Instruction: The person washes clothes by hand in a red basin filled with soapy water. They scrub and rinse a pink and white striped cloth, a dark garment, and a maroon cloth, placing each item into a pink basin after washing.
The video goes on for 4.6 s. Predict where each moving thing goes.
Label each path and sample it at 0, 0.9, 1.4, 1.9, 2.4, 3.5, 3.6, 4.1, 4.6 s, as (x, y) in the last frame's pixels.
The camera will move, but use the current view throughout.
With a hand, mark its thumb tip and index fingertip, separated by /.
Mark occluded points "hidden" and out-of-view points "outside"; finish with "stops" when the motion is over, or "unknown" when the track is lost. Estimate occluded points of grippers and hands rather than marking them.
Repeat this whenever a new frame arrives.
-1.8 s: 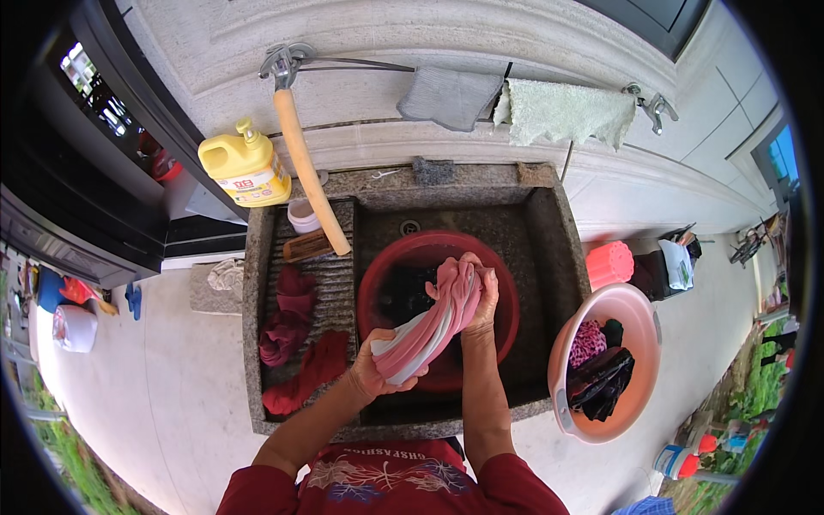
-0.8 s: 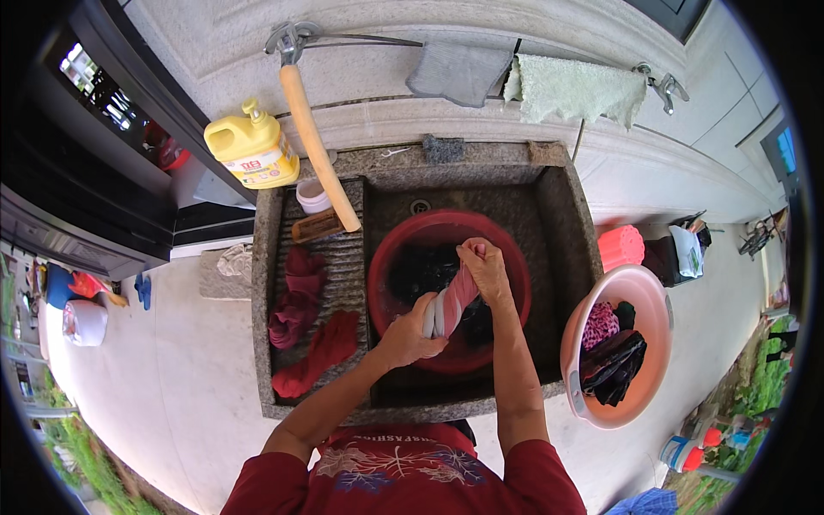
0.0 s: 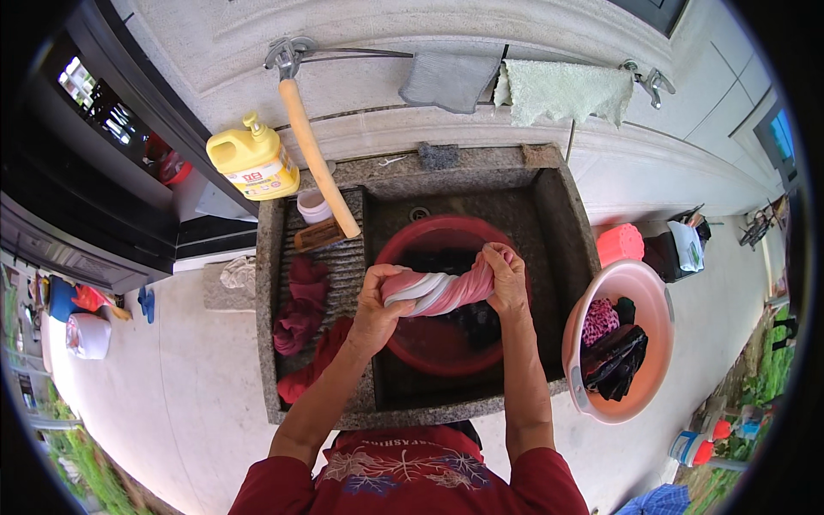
pink and white striped cloth: (444, 291) (440, 274) (425, 302) (421, 295) (441, 304) (422, 306) (429, 310) (457, 304) (472, 305)
left hand: (414, 307)/(398, 273) (435, 302)/(418, 282) (384, 270)/(399, 271) (404, 309)/(392, 288) (430, 350)/(439, 349) (377, 306)/(363, 286) (399, 328)/(384, 311) (465, 398)/(461, 392) (494, 374)/(493, 365)
right hand: (487, 247)/(484, 248) (463, 230)/(468, 229) (447, 299)/(451, 298) (470, 248)/(470, 248) (443, 249)/(445, 252) (493, 265)/(489, 270) (486, 257)/(481, 262) (450, 249)/(451, 253) (453, 251)/(458, 258)

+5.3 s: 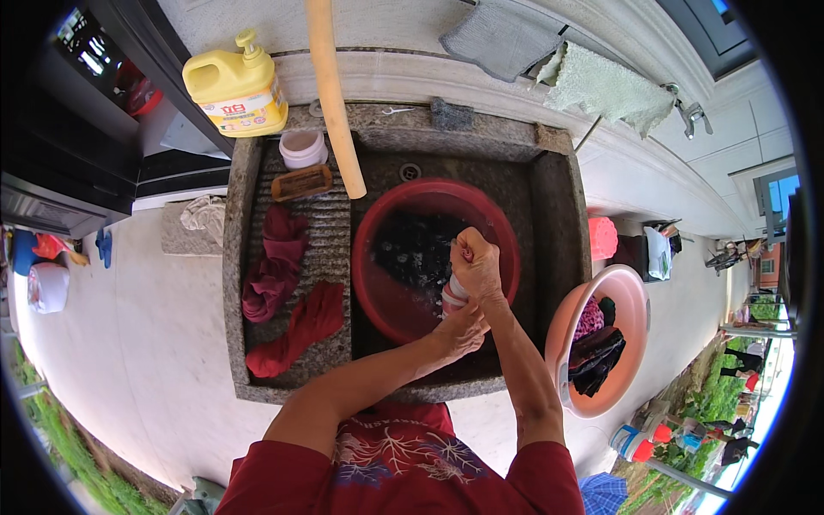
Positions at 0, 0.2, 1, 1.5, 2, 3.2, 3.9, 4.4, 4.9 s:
pink and white striped cloth: (455, 291) (442, 294) (424, 302) (423, 306) (531, 326) (601, 312) stops
dark garment: (418, 252) (418, 252) (418, 252) (418, 252) (418, 252) (418, 252) (437, 266) (448, 268) (426, 274)
left hand: (475, 336)/(475, 323) (459, 334)/(467, 320) (363, 238)/(392, 245) (402, 256)/(404, 246) (487, 291)/(497, 258) (394, 301)/(389, 290) (381, 254)/(409, 256) (405, 257)/(422, 263) (397, 277)/(387, 257)
right hand: (454, 245)/(462, 249) (444, 246)/(451, 250) (503, 343)/(494, 338) (441, 350)/(459, 313) (519, 361)/(562, 332) (427, 264)/(436, 235) (402, 326)/(402, 312) (417, 246)/(423, 263) (426, 264)/(443, 239)

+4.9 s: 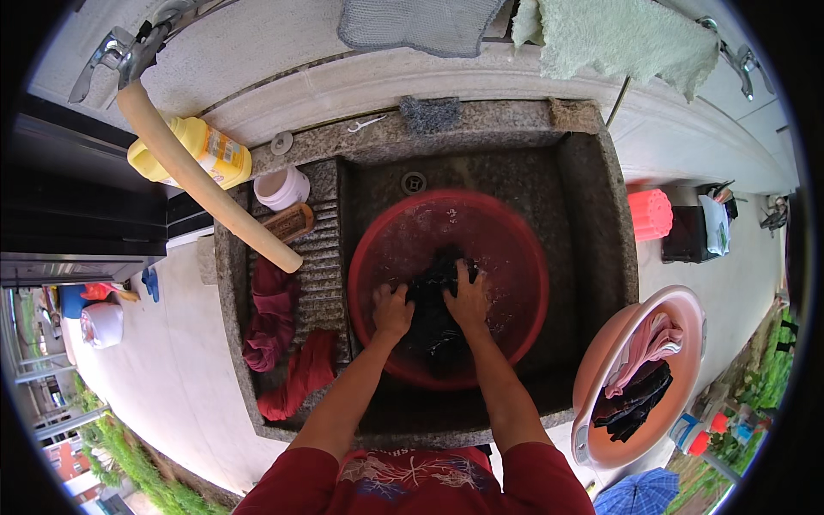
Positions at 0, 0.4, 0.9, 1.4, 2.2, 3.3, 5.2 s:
left hand: (417, 301)/(405, 280) (404, 282)/(420, 278) (406, 278)/(429, 278) (415, 292)/(399, 283) (421, 299)/(435, 288) (402, 271)/(423, 272) (390, 304)/(416, 302)
right hand: (445, 287)/(461, 257) (393, 327)/(408, 316) (413, 271)/(423, 283) (443, 299)/(457, 272) (374, 324)/(388, 305) (439, 291)/(445, 271) (362, 340)/(375, 335)

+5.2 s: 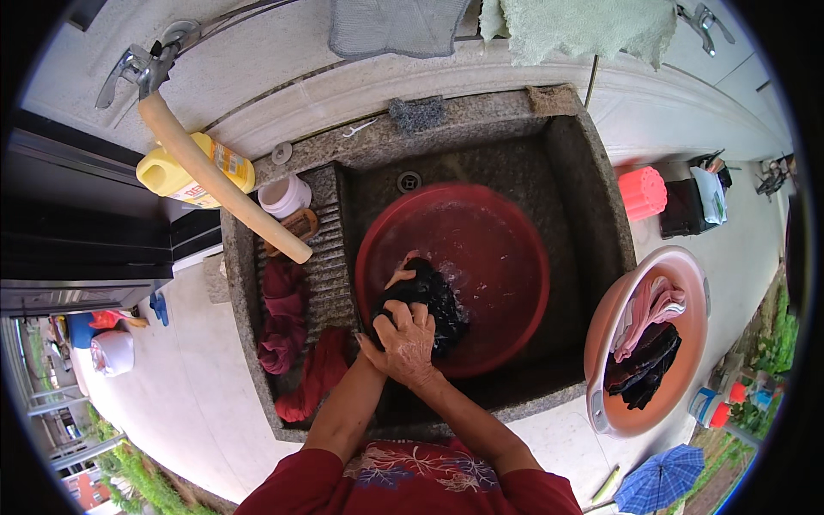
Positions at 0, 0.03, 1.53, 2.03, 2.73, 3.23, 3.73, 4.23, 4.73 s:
dark garment: (427, 303) (425, 303) (431, 305) (435, 303) (443, 284) (423, 300) (422, 288) (443, 283) (432, 295)
left hand: (393, 298)/(418, 294) (394, 300)/(418, 296) (392, 278)/(422, 283) (417, 280)/(429, 275) (431, 304)/(406, 271) (393, 283)/(424, 279) (400, 274)/(418, 272) (415, 291)/(387, 270) (391, 267)/(425, 268)
right hand: (370, 333)/(382, 327) (366, 328)/(381, 323) (392, 339)/(397, 325) (384, 280)/(399, 287) (458, 286)/(473, 262) (410, 338)/(417, 316) (381, 281)/(398, 291) (481, 281)/(499, 252) (446, 277)/(451, 263)

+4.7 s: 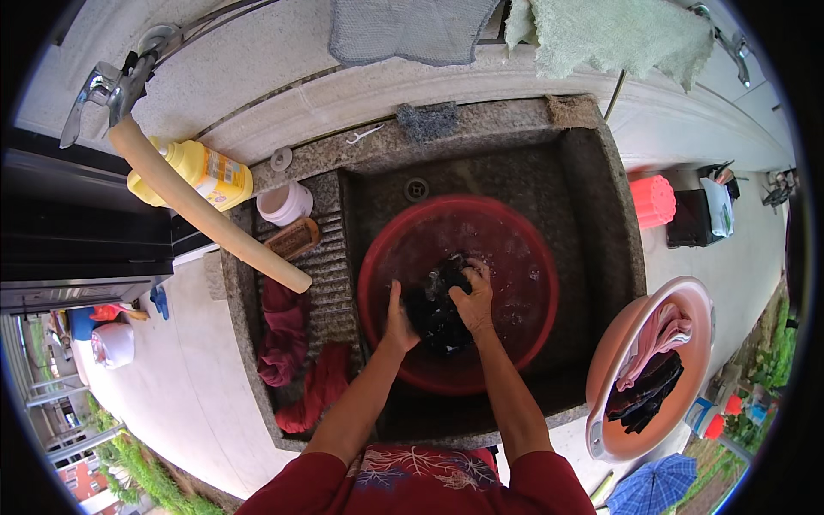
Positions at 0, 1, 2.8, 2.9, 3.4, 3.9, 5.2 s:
dark garment: (439, 309) (456, 320) (445, 332) (454, 320) (447, 316) (454, 324) (447, 308)
left hand: (397, 279)/(432, 279) (431, 327)/(412, 311) (423, 290)/(434, 288) (429, 277)/(433, 277) (424, 276)/(418, 270) (411, 283)/(429, 274) (416, 278)/(404, 265)
right hand: (453, 291)/(460, 276) (493, 265)/(499, 263) (430, 283)/(442, 285) (483, 251)/(495, 252) (487, 272)/(491, 265) (410, 281)/(421, 291) (490, 277)/(506, 266)

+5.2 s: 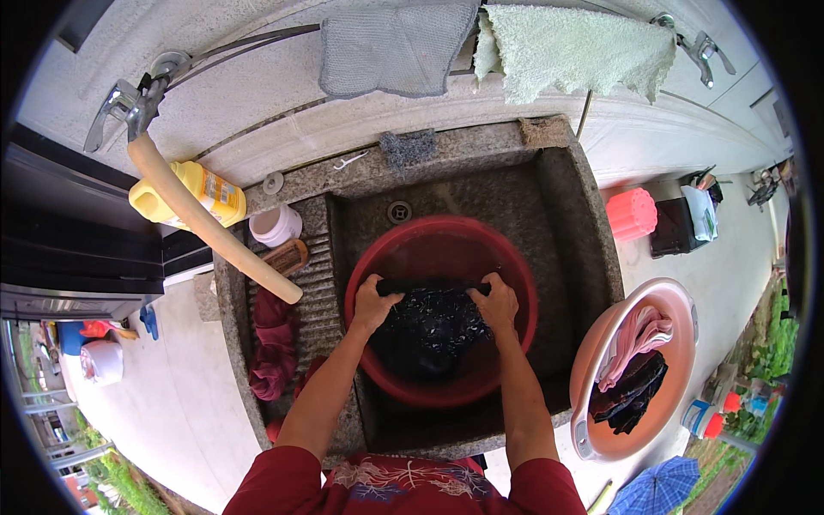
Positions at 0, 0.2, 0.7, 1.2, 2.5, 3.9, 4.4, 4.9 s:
dark garment: (431, 324) (434, 310) (446, 317) (436, 310) (447, 338) (443, 323) (430, 329) (438, 323)
left hand: (401, 296)/(389, 284) (395, 285)/(380, 273) (388, 309)/(366, 299) (402, 372)/(408, 353) (384, 308)/(406, 316) (390, 299)/(419, 294) (386, 312)/(405, 315) (412, 318)/(388, 293)
right hand: (472, 293)/(487, 283) (491, 279)/(510, 270) (516, 319)/(530, 304) (451, 368)/(462, 357) (373, 322)/(390, 329) (383, 324)/(394, 320) (384, 312)/(395, 325) (477, 303)/(486, 288)

